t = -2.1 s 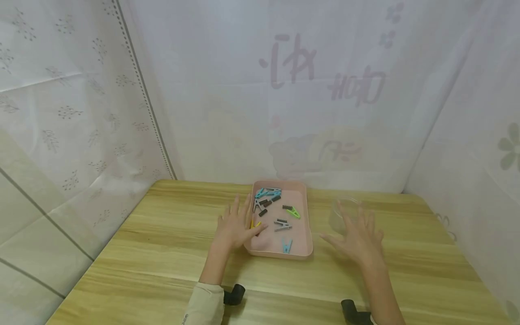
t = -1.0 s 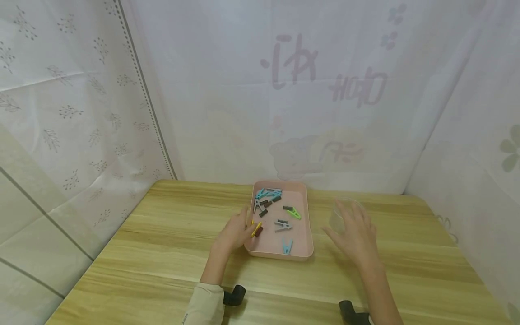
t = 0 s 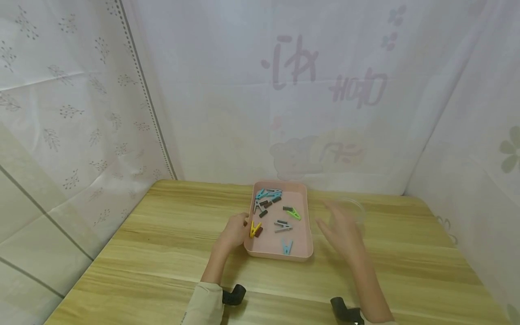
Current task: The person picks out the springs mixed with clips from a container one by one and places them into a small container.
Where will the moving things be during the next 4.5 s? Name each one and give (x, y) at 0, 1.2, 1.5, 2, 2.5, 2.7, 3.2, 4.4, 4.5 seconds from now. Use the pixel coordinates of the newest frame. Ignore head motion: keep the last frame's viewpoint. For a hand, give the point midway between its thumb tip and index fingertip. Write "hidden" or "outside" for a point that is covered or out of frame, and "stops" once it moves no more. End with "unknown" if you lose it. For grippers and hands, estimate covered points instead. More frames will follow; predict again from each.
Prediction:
right hand: (330, 211) (312, 213) (308, 213) (301, 214) (296, 218) (294, 218) (293, 222) (293, 218) (294, 217)

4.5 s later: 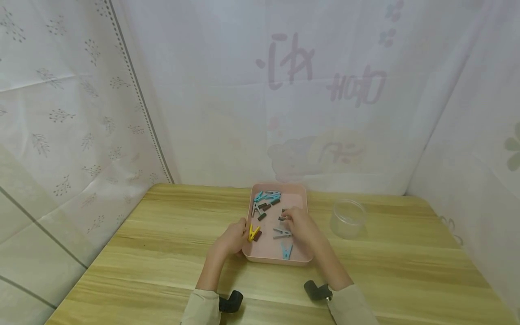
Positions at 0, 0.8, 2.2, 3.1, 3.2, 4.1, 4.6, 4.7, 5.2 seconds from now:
small dark gray spring: (282, 218) (282, 214) (290, 212) (297, 212) (297, 212) (304, 210) (307, 211) (308, 210) (317, 208)
right hand: (293, 220) (292, 218) (298, 215) (305, 216) (306, 216) (313, 213) (317, 213) (318, 213) (327, 211)

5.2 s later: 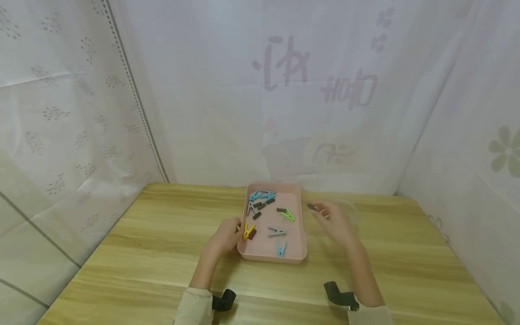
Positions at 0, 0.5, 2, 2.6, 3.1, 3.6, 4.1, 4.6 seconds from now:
small dark gray spring: (311, 207) (318, 205) (332, 201) (335, 208) (336, 208) (338, 208) (341, 210) (345, 211)
right hand: (320, 210) (328, 208) (341, 205) (344, 210) (346, 211) (348, 212) (352, 213) (356, 215)

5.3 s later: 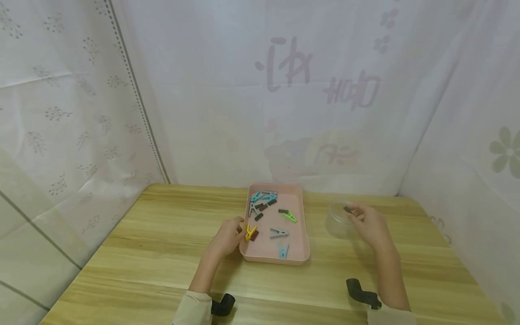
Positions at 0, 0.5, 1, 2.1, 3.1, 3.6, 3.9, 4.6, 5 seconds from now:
small dark gray spring: (348, 209) (347, 210) (347, 209) (328, 228) stops
right hand: (358, 213) (358, 214) (357, 213) (355, 212) (335, 205) (322, 207) (314, 208) (298, 215) (291, 217)

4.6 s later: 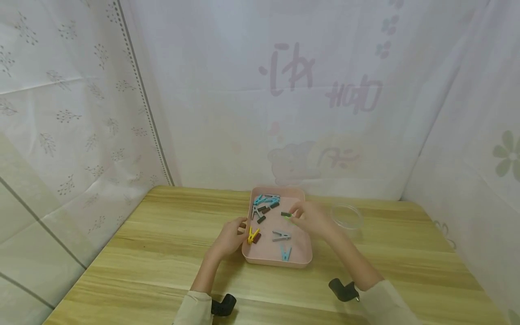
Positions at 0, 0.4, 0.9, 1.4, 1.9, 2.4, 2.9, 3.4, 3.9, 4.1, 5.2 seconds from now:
right hand: (300, 218) (293, 220) (286, 219) (280, 225) (277, 230) (273, 232) (270, 236) (268, 238) (268, 246) (266, 245) (269, 240)

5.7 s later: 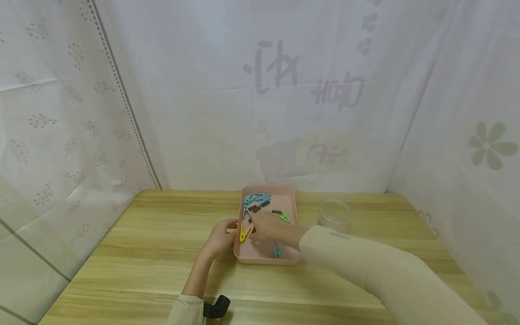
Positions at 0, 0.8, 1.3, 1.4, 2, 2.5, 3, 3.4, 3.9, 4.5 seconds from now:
reddish-brown spring: (253, 230) (256, 226) (254, 223) (254, 222) (254, 217) (255, 212) (258, 209) (263, 205) (268, 205) (274, 204)
right hand: (263, 236) (266, 233) (263, 232) (262, 231) (262, 225) (260, 219) (264, 215) (269, 211) (274, 209) (280, 205)

